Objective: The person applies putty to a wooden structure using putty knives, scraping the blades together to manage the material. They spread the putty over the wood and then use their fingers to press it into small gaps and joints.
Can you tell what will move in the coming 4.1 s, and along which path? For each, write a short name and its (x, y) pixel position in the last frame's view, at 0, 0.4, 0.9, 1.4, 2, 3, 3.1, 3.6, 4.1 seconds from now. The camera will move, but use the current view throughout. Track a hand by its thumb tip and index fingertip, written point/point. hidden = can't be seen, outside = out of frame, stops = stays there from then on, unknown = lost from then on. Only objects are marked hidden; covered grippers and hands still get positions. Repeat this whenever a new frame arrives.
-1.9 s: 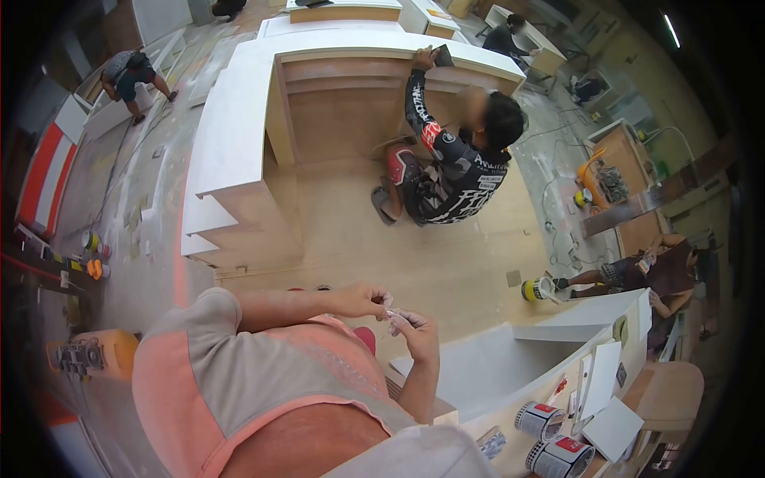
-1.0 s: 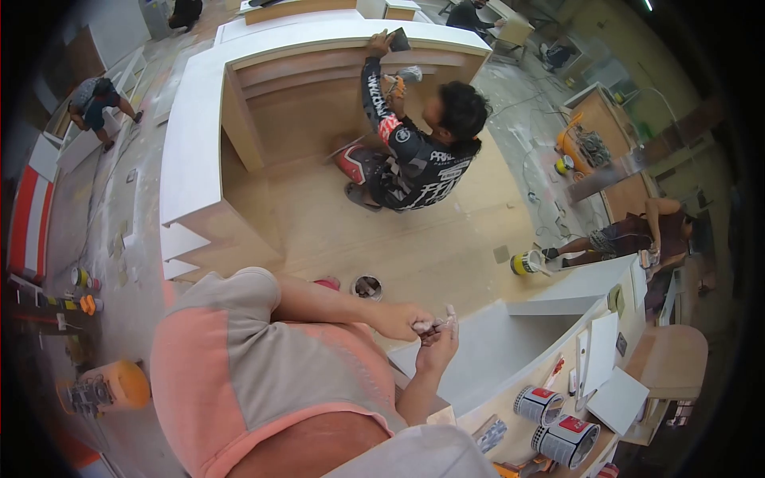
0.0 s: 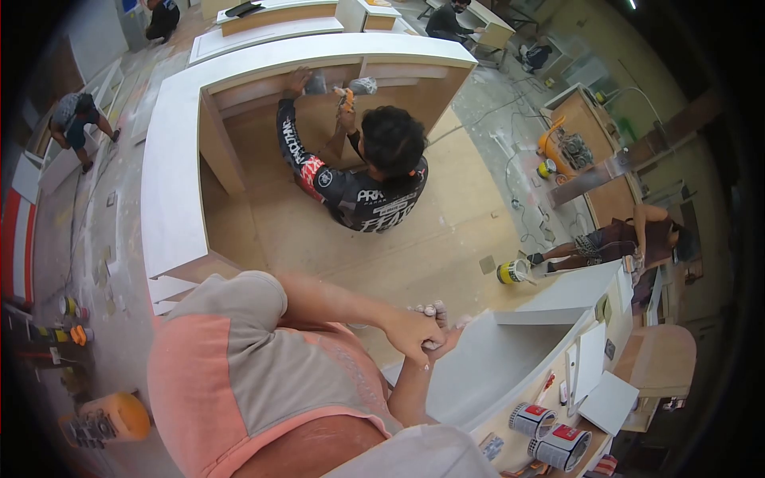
left hand: (422, 366)/(421, 346) (403, 391)/(401, 374) (417, 343)/(415, 351) (397, 343)/(388, 340) (417, 288)/(426, 267) (318, 298)/(313, 291) (316, 297)/(314, 290) (474, 242)/(481, 236) outside/(535, 473)
right hand: (470, 323)/(438, 307) (458, 321)/(427, 316) (412, 340)/(438, 321) (398, 340)/(409, 329) (500, 342)/(481, 288) (330, 431)/(325, 433) (357, 449)/(356, 453) (468, 466)/(482, 474) (469, 460)/(488, 466)

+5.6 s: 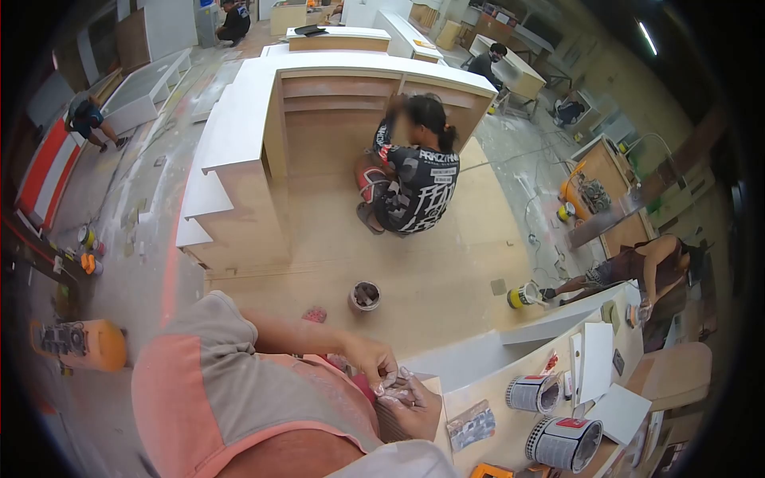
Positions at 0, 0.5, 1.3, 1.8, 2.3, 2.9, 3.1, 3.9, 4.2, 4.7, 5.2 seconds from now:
small metal putty scraper: (397, 390) (405, 394) (423, 394) (420, 397) (423, 380) (431, 376) (425, 380) (418, 381) (424, 389) (445, 395) (424, 383)
left hand: (376, 393)/(382, 391) (387, 401)/(396, 399) (410, 393)/(413, 389) (404, 399)/(404, 397) (427, 371)/(432, 366) (426, 369)/(430, 363) (422, 371)/(428, 366) (411, 381)/(417, 377) (418, 384)/(421, 381) (430, 391)/(437, 388) (411, 384)/(411, 388)
right hand: (390, 396)/(403, 371) (399, 404)/(406, 383) (421, 402)/(438, 383) (414, 404)/(428, 385) (435, 381)/(454, 368) (432, 377)/(448, 365) (424, 382)/(437, 368) (426, 391)/(436, 376) (427, 393)/(436, 379) (430, 392)/(462, 380) (411, 393)/(443, 372)

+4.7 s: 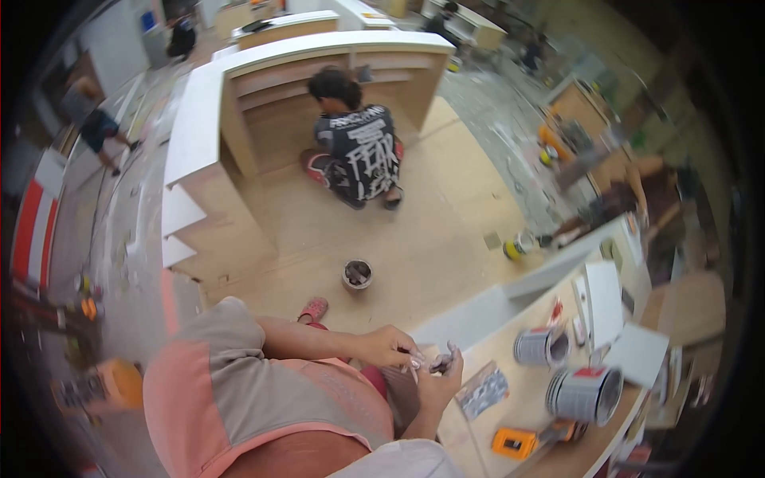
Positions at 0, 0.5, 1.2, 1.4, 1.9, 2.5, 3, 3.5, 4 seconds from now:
large metal putty scraper: (482, 391) (482, 391) (482, 391) (456, 385) (454, 384) (470, 379) stops
small metal putty scraper: (433, 363) (404, 353) (462, 380) (476, 380) (479, 405) (472, 420) (484, 399) (478, 396) (474, 384)
left hand: (413, 361)/(421, 356) (389, 356)/(391, 360) (398, 366)/(400, 369) (429, 365)/(436, 354) (455, 360)/(458, 358) (443, 386)/(468, 369) (424, 402)/(461, 378) unknown
right hand: (416, 362)/(449, 343) (393, 365)/(425, 338) (454, 396)/(487, 394) (466, 396)/(489, 395) (463, 419)/(478, 414) (463, 432)/(479, 417) (466, 408)/(479, 400) (469, 409)/(478, 395) (465, 396)/(473, 379)

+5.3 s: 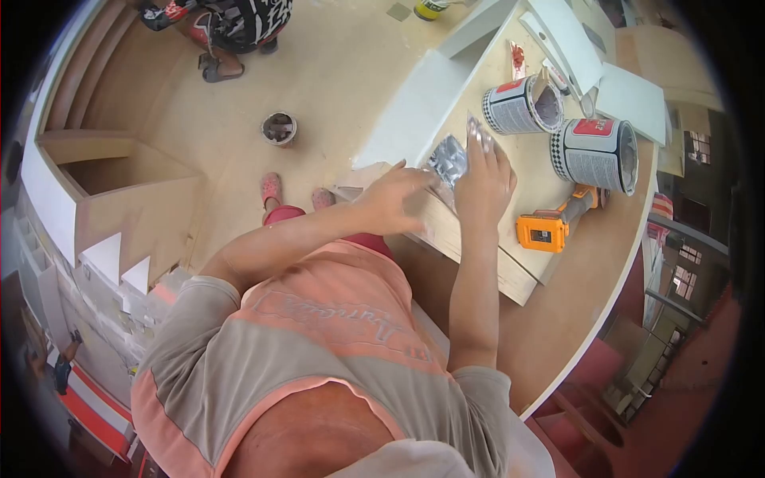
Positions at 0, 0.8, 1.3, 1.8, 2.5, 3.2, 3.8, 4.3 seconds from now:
large metal putty scraper: (449, 165) (466, 168) (508, 210) (446, 215) (449, 172) (433, 175) (494, 211) (434, 175)
small metal putty scraper: (430, 179) (398, 139) (450, 183) (448, 175) (436, 166) (446, 168) (445, 177) (459, 183)
left hand: (424, 219)/(431, 182) (379, 139)/(388, 134) (432, 212)/(446, 166) (416, 211)/(440, 194) (412, 212)/(427, 197) (411, 213)/(426, 197) (408, 211)/(433, 196) (423, 245)/(433, 192)
right hand: (468, 165)/(468, 134) (447, 190)/(457, 161) (507, 227)/(518, 204) (456, 226)/(456, 202) (455, 204)/(447, 178) (444, 192)/(439, 164) (502, 200)/(518, 201) (438, 221)/(447, 197)

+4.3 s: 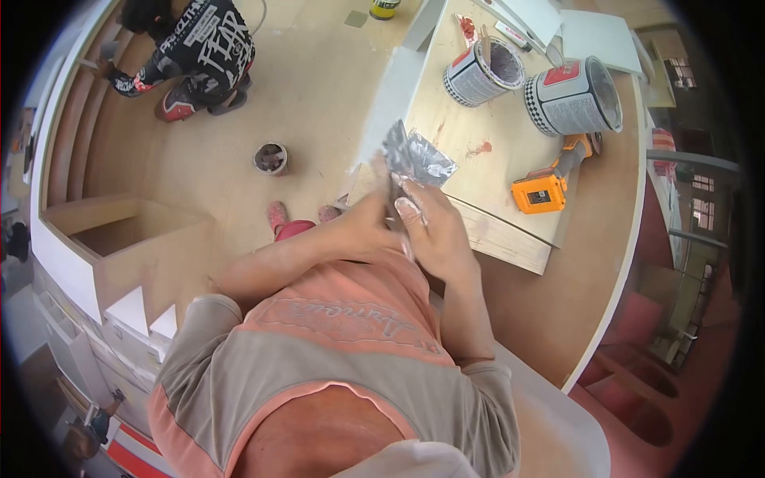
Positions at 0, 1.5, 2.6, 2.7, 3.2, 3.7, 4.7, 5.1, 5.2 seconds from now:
large metal putty scraper: (398, 161) (366, 190) (174, 224) (152, 227) (127, 280) (225, 268) (241, 340) (236, 356) (235, 356)
small metal putty scraper: (429, 163) (452, 177) (277, 225) (278, 233) (197, 345) (242, 287) (247, 265) (231, 293) (228, 295)
left hand: (408, 232)/(407, 178) (350, 175)/(354, 161) (172, 235)/(173, 218) (141, 237)/(152, 217) (107, 295)/(116, 259) (207, 251)/(230, 255) (230, 274)/(238, 255) (214, 294)/(223, 280) (211, 297)/(219, 284)
right hand: (413, 204)/(418, 179) (467, 174)/(467, 169) (282, 244)/(280, 209) (279, 247)/(283, 213) (191, 337)/(188, 322) (241, 276)/(244, 255) (229, 225)/(211, 198) (221, 249)/(210, 228) (219, 253)/(209, 231)

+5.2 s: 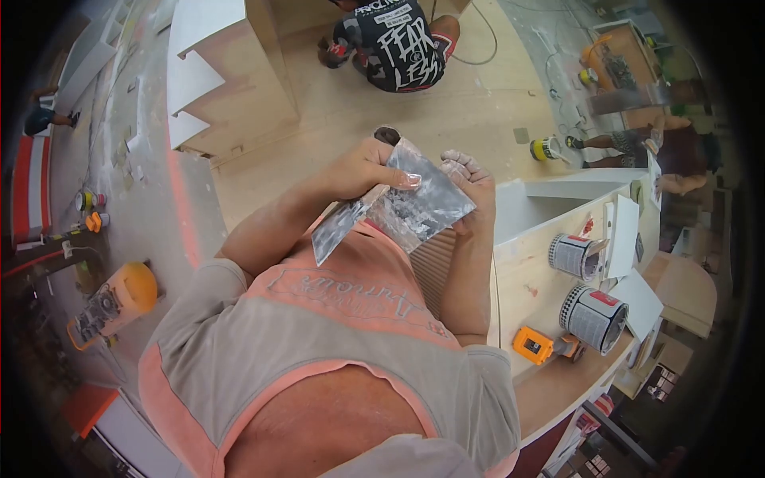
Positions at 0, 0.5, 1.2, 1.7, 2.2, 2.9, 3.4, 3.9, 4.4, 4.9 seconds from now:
large metal putty scraper: (341, 227) (303, 226) (255, 219) (239, 235) (225, 217) (204, 204) (204, 194) (396, 105) (531, 260) (567, 217)
small metal putty scraper: (420, 196) (390, 189) (339, 195) (316, 204) (305, 186) (277, 174) (271, 133) (361, 98) (492, 196) (529, 149)
left hand: (413, 181)/(417, 182) (381, 178)/(385, 181) (333, 183)/(340, 183) (312, 191)/(322, 188) (295, 171)/(308, 173) (268, 163)/(282, 163) (259, 129)/(271, 126) (355, 69)/(363, 73) (496, 200)/(491, 200) (539, 144)/(538, 160)
right hand: (447, 172)/(446, 154) (422, 164)/(430, 142) (366, 166)/(379, 154) (345, 178)/(359, 169) (335, 138)/(354, 103) (310, 145)/(337, 113) (314, 107)/(296, 106) (398, 119)/(402, 105) (525, 270)/(536, 270) (531, 152)/(548, 170)

